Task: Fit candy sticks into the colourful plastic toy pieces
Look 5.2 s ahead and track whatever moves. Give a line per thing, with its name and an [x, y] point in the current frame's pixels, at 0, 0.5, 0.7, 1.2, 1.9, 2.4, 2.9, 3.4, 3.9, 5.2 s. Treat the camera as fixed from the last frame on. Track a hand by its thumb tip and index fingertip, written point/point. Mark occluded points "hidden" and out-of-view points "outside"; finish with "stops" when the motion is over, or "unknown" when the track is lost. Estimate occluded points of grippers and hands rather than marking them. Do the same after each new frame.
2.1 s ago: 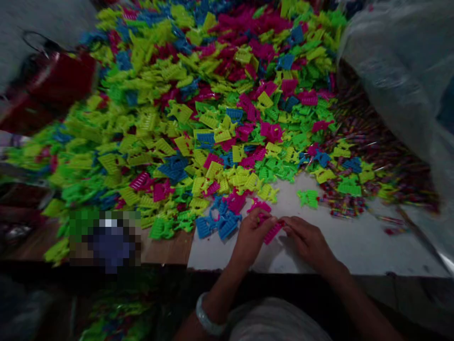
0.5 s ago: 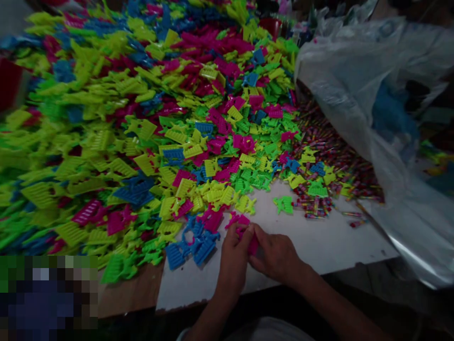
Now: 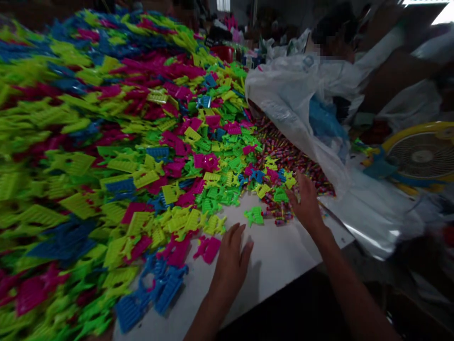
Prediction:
green plastic toy piece: [254, 217] [254, 217] [254, 217] [254, 217] [254, 217] [254, 217] [254, 217] [249, 223] [296, 161] hidden
left hand: [249, 243]/[246, 228] [294, 217]/[284, 186] [296, 219]/[287, 187] [310, 220]/[302, 190] [257, 230]/[237, 210] [249, 230]/[235, 211] [248, 231]/[237, 212] [242, 241]/[231, 221] [239, 252]/[229, 231] [201, 229]/[194, 218]
right hand: [289, 192]/[297, 173] [285, 159]/[301, 147] [277, 159]/[290, 145] [283, 154]/[284, 147] [249, 177]/[250, 170] [278, 212]/[277, 197] [293, 178]/[296, 169] [260, 228]/[253, 223] [296, 233]/[297, 206] [247, 235]/[242, 226]

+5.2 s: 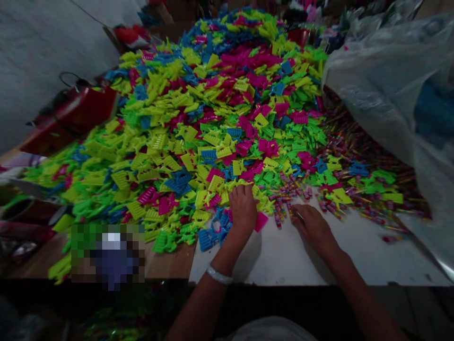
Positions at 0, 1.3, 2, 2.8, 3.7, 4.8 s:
yellow plastic toy piece: hidden [276, 241] [272, 234] [273, 241] [333, 192] [333, 192]
blue plastic toy piece: [230, 234] [230, 234] [230, 234] [230, 234] [233, 234] [260, 239]
wrapped candy stick: hidden [315, 226] [315, 226] [315, 226] [315, 224] [277, 233]
left hand: [255, 199]/[252, 189] [282, 240]/[278, 237] [278, 232]/[273, 233] [278, 234]/[275, 233] [236, 241]/[228, 228] [265, 231]/[260, 233]
right hand: [295, 218]/[291, 209] [287, 239]/[285, 236] [288, 238]/[279, 230] [273, 258]/[278, 222] [316, 229]/[316, 224] [278, 239]/[271, 231]

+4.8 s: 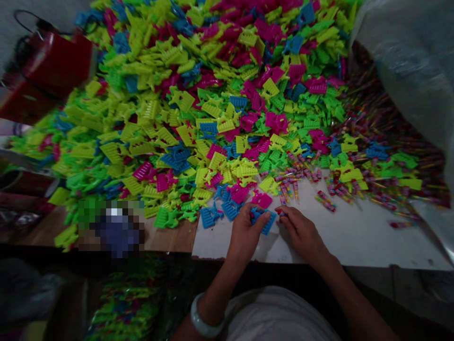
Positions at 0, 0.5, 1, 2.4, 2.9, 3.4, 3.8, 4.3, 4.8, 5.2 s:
blue plastic toy piece: [263, 220] [262, 218] [263, 224] [331, 183] [360, 170] stops
blue plastic toy piece: [230, 208] [230, 208] [230, 208] hidden [248, 217] [252, 211] [253, 210] [267, 215] [269, 221] [267, 225]
wrapped candy stick: [326, 201] [326, 201] [326, 201] [326, 201] [312, 203] [310, 219] [308, 217] [281, 227] [285, 214] [281, 220]
left hand: [269, 212]/[263, 213] [268, 213]/[263, 214] [269, 216]/[264, 217] [247, 209]/[243, 203] [254, 224]/[246, 209] [254, 216]/[251, 209] [247, 201]/[250, 207] [273, 213]/[274, 212] [275, 217]/[272, 219] [273, 217]/[270, 222]
right hand: [282, 220]/[274, 212] [280, 222]/[273, 214] [282, 227]/[273, 216] [323, 206]/[349, 179] [311, 204]/[313, 199] [320, 227]/[305, 217] [308, 222]/[306, 216] [277, 232]/[275, 220] [287, 220]/[277, 210] [284, 226]/[275, 220]

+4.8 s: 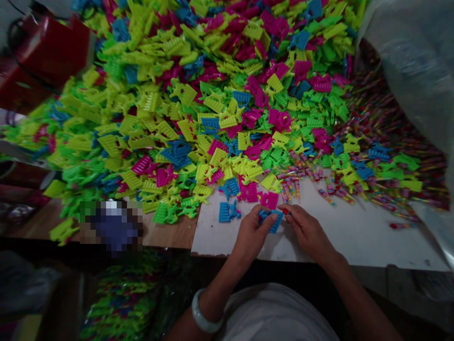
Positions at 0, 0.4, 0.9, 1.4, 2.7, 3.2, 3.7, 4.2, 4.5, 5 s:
blue plastic toy piece: [271, 219] [269, 223] [271, 224] [273, 214] [277, 221] [326, 170] stops
pink plastic toy piece: [269, 200] [269, 200] [269, 200] [269, 200] [269, 200] [271, 198] [274, 208] [279, 215] [277, 224] [275, 229]
wrapped candy stick: hidden hidden [285, 195] [285, 195] [285, 195] [284, 197] [297, 202] [287, 208] [282, 217] hidden
left hand: [276, 215]/[273, 217] [274, 215]/[270, 220] [278, 215]/[270, 221] [281, 216]/[275, 223] [280, 212]/[276, 217] [272, 207]/[267, 193] [274, 207]/[274, 204] [279, 211]/[280, 214] [275, 213]/[276, 217] [274, 217]/[275, 223]
right hand: [287, 219]/[278, 208] [285, 224]/[276, 218] [287, 227]/[276, 218] [287, 225]/[278, 216] [275, 234]/[279, 208] [295, 205]/[286, 198] [294, 207]/[289, 199] [293, 216]/[280, 205] [281, 229]/[276, 212] [271, 239]/[275, 214]

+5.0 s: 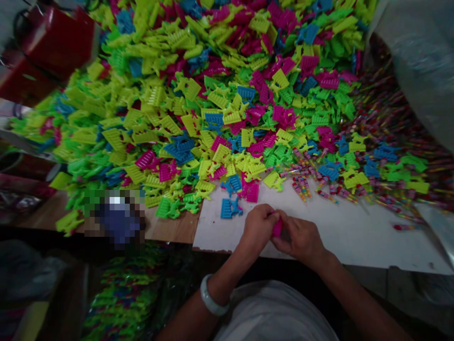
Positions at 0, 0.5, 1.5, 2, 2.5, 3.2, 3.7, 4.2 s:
pink plastic toy piece: [277, 226] [325, 190] [348, 181] [348, 181] [348, 181] [348, 181] [348, 181] hidden
yellow plastic toy piece: [274, 181] [273, 180] [287, 197] [281, 205] [282, 206] [281, 206] [277, 210] [341, 172]
wrapped candy stick: hidden hidden [300, 199] [296, 203] [294, 202] [290, 208] hidden hidden
left hand: [276, 215]/[277, 221] [281, 196]/[279, 187] [278, 194]/[280, 195] [280, 199]/[279, 203] [280, 199]/[280, 203] [275, 200]/[276, 204] [275, 202]/[276, 208] [244, 211]/[228, 198]
right hand: [272, 236]/[277, 212] [320, 208]/[333, 184] [293, 205]/[291, 198] [297, 209]/[291, 203] [294, 208]/[289, 201] [277, 222]/[285, 208] [274, 223]/[281, 202] [309, 187]/[314, 177]

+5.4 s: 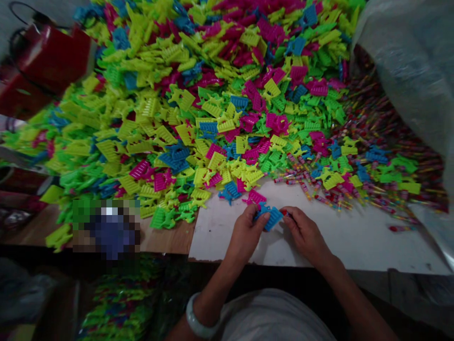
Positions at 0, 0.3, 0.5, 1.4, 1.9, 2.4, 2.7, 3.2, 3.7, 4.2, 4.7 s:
blue plastic toy piece: [270, 217] [272, 219] [270, 217] [270, 218] [274, 218] [339, 154] stops
yellow plastic toy piece: hidden hidden hidden hidden [251, 176] [251, 176] [251, 174] [258, 189] [261, 205] [267, 214] [267, 217]
wrapped candy stick: hidden hidden hidden hidden hidden hidden [302, 188] [270, 193] [274, 212] [280, 207] [277, 207]
left hand: [271, 213]/[267, 216] [276, 215]/[269, 216] [275, 214]/[268, 214] [270, 212]/[268, 217] [275, 214]/[275, 216] [243, 190]/[234, 179] [256, 182]/[247, 166] [255, 189]/[258, 184] [262, 203]/[263, 199] [268, 210]/[267, 212] [267, 209]/[266, 213]
right hand: [286, 220]/[280, 214] [287, 221]/[280, 214] [288, 220]/[280, 214] [268, 230]/[279, 220] [276, 230]/[279, 204] [301, 191]/[303, 186] [301, 190]/[301, 188] [263, 197]/[264, 192] [272, 216]/[268, 209] [281, 212]/[272, 203] [280, 212]/[270, 204]

